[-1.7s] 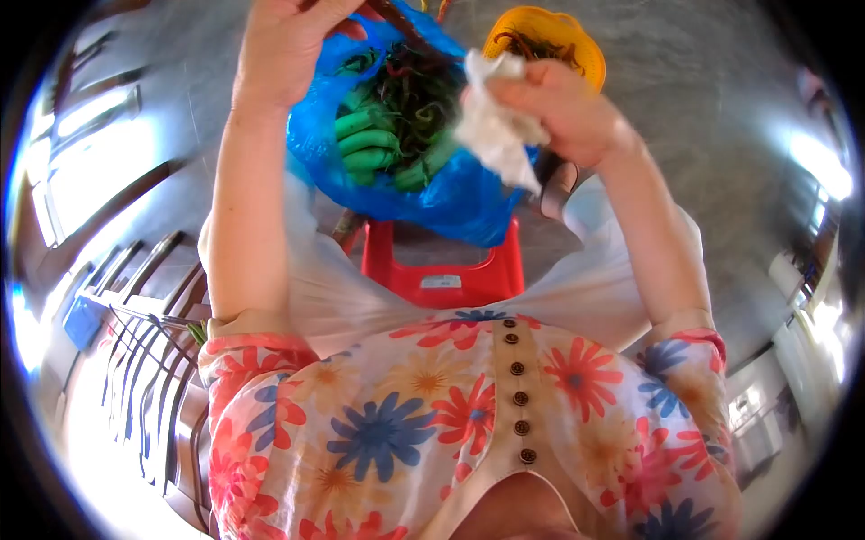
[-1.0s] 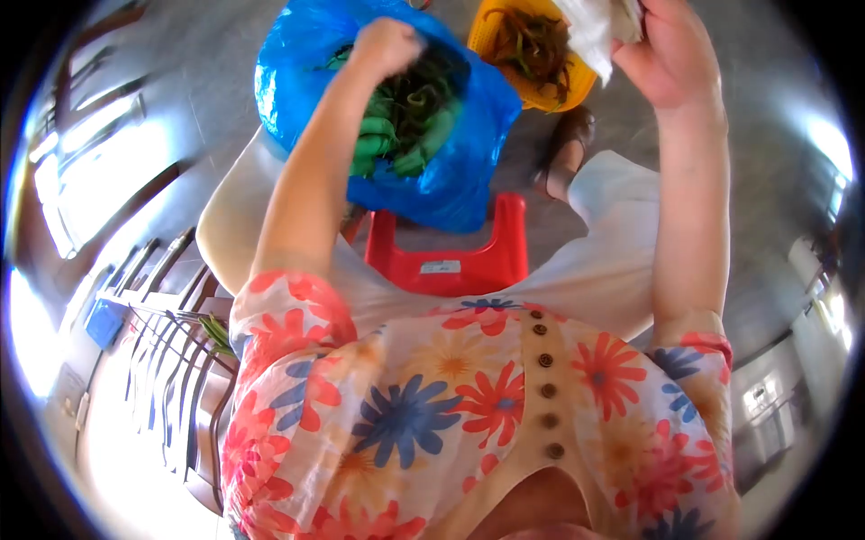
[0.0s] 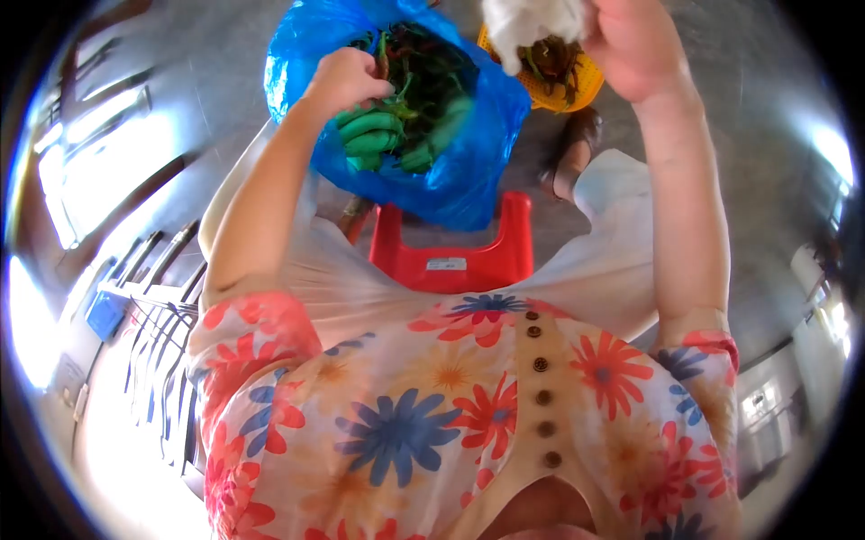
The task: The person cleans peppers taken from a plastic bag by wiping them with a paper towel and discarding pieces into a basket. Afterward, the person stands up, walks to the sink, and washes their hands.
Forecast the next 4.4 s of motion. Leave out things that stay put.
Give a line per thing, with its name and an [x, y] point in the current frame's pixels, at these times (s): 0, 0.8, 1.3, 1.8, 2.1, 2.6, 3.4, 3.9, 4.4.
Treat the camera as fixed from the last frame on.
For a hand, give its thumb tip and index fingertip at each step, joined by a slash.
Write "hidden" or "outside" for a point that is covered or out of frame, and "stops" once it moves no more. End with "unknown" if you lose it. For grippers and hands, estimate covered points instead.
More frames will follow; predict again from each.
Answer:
white paper towel: [530, 24] [432, 58] [433, 27] [435, 50] [463, 20] [493, 5] outside outside [472, 13]
reddish-brown pepper with green end: [383, 65] [399, 17] outside [402, 11] [399, 3] [408, 18] [462, 54] [437, 5] outside
left hand: [390, 91]/[375, 89] [380, 33]/[397, 14] [375, 3]/outside [397, 24]/[392, 8] [379, 30]/[381, 13] [393, 31]/[399, 22] [455, 19]/[478, 44] outside/[461, 2] outside
right hand: outside [426, 10]/[408, 36] [442, 4]/[422, 1] [426, 26]/[416, 33] [464, 10]/outside outside outside outside outside

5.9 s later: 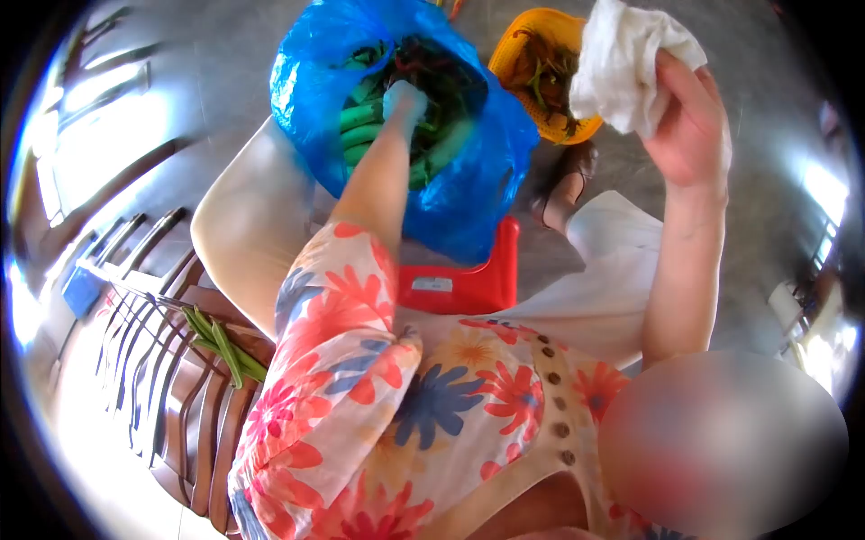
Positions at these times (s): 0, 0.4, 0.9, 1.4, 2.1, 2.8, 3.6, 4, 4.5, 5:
white paper towel: [629, 65] [605, 54] [627, 53] [589, 21] [541, 88] [490, 71] [500, 22] [453, 23] [504, 2] [616, 12]
long orange-red pepper: hidden [429, 71] [394, 57] outside outside outside outside outside [477, 51] outside
left hand: [418, 96]/[417, 100] [423, 94]/[415, 95] [343, 78]/[343, 66] [326, 24]/[344, 17] [395, 26]/[425, 53] [440, 41]/[458, 38] [429, 37]/[429, 35] [458, 77]/[448, 66] [452, 92]/[445, 79] [418, 37]/[408, 28]
right hand: [669, 60]/[640, 25] [641, 38]/[619, 11] [662, 32]/[646, 4] [590, 26]/outside [531, 52]/[503, 47] [484, 21]/[480, 32] outside [444, 28]/[451, 19] outside outside

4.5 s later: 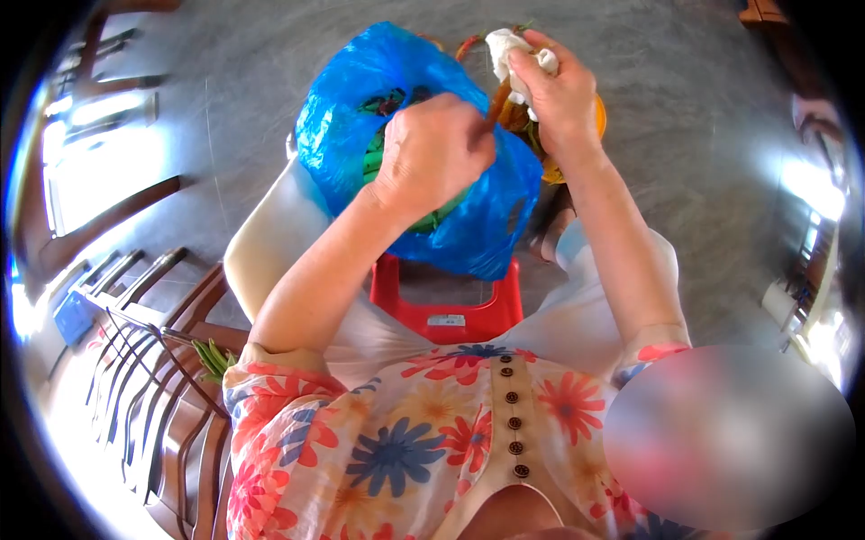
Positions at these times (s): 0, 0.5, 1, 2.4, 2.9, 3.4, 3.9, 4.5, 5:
white paper towel: [516, 61] [603, 65] [661, 87] [625, 96] [613, 93] [620, 103] [616, 102] [611, 101] [511, 102]
long orange-red pepper: [497, 103] [460, 39] [485, 16] hidden hidden hidden hidden hidden hidden
left hand: [480, 136]/[473, 125] [450, 89]/[440, 81] [492, 20]/[485, 23] [444, 142]/[452, 129] [416, 185]/[409, 186] [426, 194]/[423, 196] [421, 207]/[418, 208] [397, 172]/[390, 175] [416, 140]/[405, 156]
right hand: [512, 53]/[522, 39] [625, 43]/[614, 28] [690, 64]/[671, 44] [651, 64]/[628, 46] [636, 56]/[613, 41] [647, 64]/[622, 45] [640, 62]/[616, 46] [628, 59]/[606, 43] [520, 110]/[499, 76]

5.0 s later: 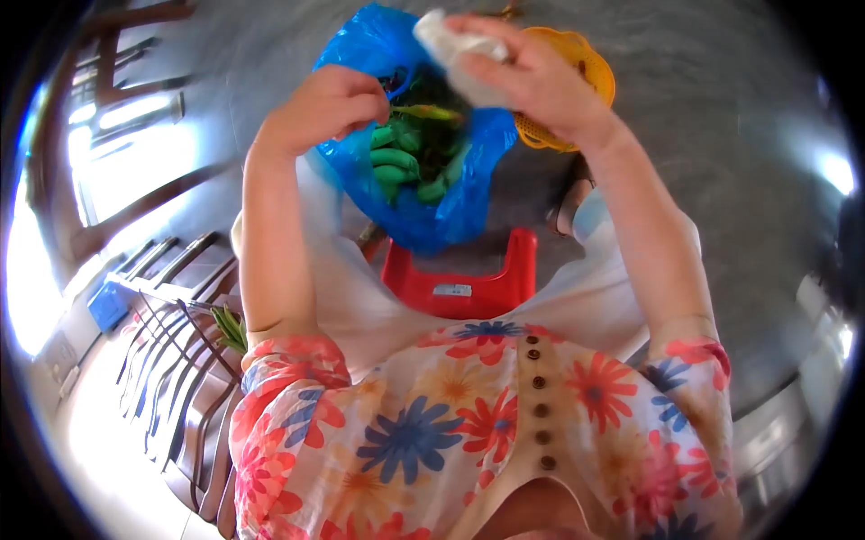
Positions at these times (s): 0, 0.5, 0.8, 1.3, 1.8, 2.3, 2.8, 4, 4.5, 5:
white paper towel: [459, 57] [431, 102] [415, 128] [458, 60] [417, 107] [464, 30] [466, 68] [590, 74] [567, 70] [553, 63]
green and brown pepper: [422, 112] [341, 23] [388, 42] [370, 35] [393, 28] [363, 51] [447, 73] hidden hidden hidden
left hand: [383, 106]/[376, 122] [320, 20]/[336, 34] [395, 47]/[405, 57] [343, 10]/[352, 27] [409, 37]/[407, 49] [343, 22]/[351, 25] [454, 71]/[455, 68] [428, 94]/[430, 85] [467, 134]/[467, 129] [417, 116]/[418, 105]
right hand: [464, 61]/[448, 35] [409, 96]/[406, 109] [405, 106]/[406, 125] [457, 31]/[461, 51] [406, 89]/[420, 89] [464, 25]/[450, 36] [443, 15]/[441, 36] [574, 48]/[586, 31] [549, 47]/[549, 34] [539, 33]/[546, 22]

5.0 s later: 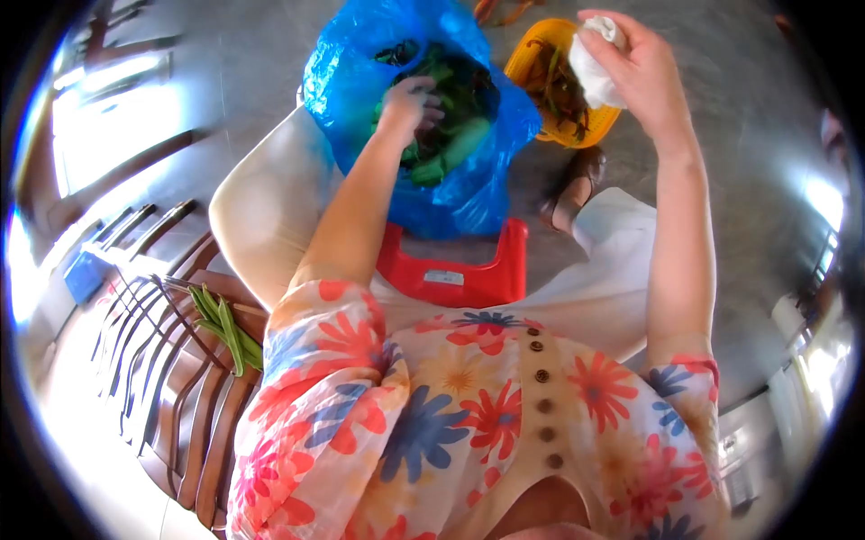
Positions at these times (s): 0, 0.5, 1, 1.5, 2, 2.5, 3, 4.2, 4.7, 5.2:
white paper towel: [597, 65] [516, 86] [514, 82] [513, 75] [499, 59] [507, 53] [503, 39] [491, 43] [561, 23] outside
curled yellow-green pepper: hidden [428, 36] [503, 12] [505, 11] [515, 7] [522, 8] [513, 5] [501, 5] [497, 33] [500, 49]
left hand: [425, 93]/[426, 81] [410, 104]/[414, 71] [492, 60]/[497, 38] [467, 55]/[477, 36] [484, 108]/[477, 102] [406, 144]/[394, 130] [502, 80]/[492, 82] [500, 94]/[491, 95] [475, 66]/[503, 72] [480, 75]/[498, 76]
right hand: [591, 32]/[596, 21] [527, 44]/[510, 63] [504, 65]/[493, 67] [505, 75]/[495, 63] [508, 48]/[497, 41] [515, 31]/[505, 22] [504, 32]/[494, 33] [492, 26]/[476, 41] outside [517, 2]/[524, 4]

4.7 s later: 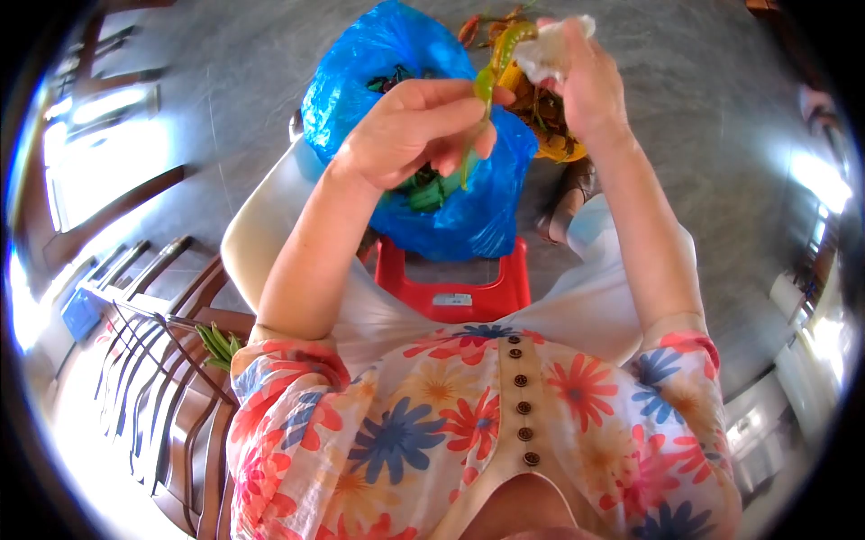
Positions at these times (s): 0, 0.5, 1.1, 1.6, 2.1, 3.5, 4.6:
white paper towel: [551, 49] [534, 30] [492, 99] [594, 107] [586, 89] [506, 143] [283, 394]
curled yellow-green pepper: [495, 65] [499, 80] [417, 43] [577, 52] hidden hidden hidden
left hand: [481, 102]/[503, 103] [483, 108]/[497, 106] [425, 57]/[433, 43] [422, 54]/[424, 37] [429, 52]/[433, 39] [493, 128]/[503, 114] [280, 401]/[280, 384]
right hand: [564, 24]/[538, 19] [514, 34]/[519, 34] [491, 98]/[476, 92] [575, 89]/[582, 104] [582, 64]/[570, 67] [538, 48]/[524, 45] [603, 170]/[593, 172]

